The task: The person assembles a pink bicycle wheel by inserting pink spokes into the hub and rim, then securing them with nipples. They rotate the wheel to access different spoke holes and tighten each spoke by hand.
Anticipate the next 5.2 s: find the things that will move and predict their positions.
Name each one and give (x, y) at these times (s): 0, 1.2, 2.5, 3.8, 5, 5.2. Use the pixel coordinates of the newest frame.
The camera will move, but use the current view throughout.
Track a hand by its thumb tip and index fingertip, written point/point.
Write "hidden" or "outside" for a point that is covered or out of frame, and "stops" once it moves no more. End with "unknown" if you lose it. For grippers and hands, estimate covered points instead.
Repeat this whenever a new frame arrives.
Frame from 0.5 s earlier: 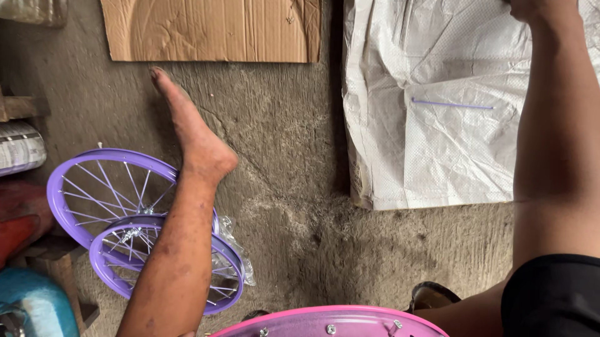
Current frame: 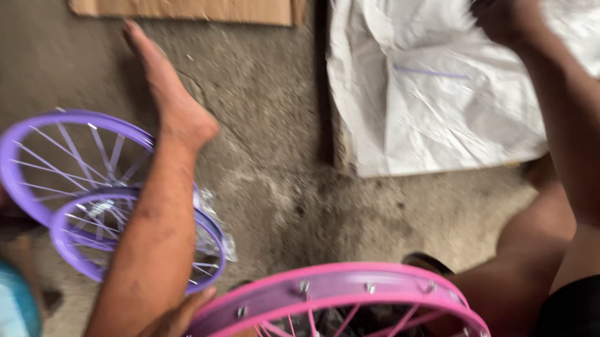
pink bicycle wheel: (337, 307) outside outside outside outside outside
left hand: (137, 30)/(128, 21) (462, 303)/(499, 281) outside outside outside/(441, 330) outside/(443, 312)
right hand: (475, 8)/(472, 6) (566, 131)/(533, 138) (552, 260)/(527, 257) (559, 264)/(530, 254) outside/(598, 271) (557, 269)/(545, 256)

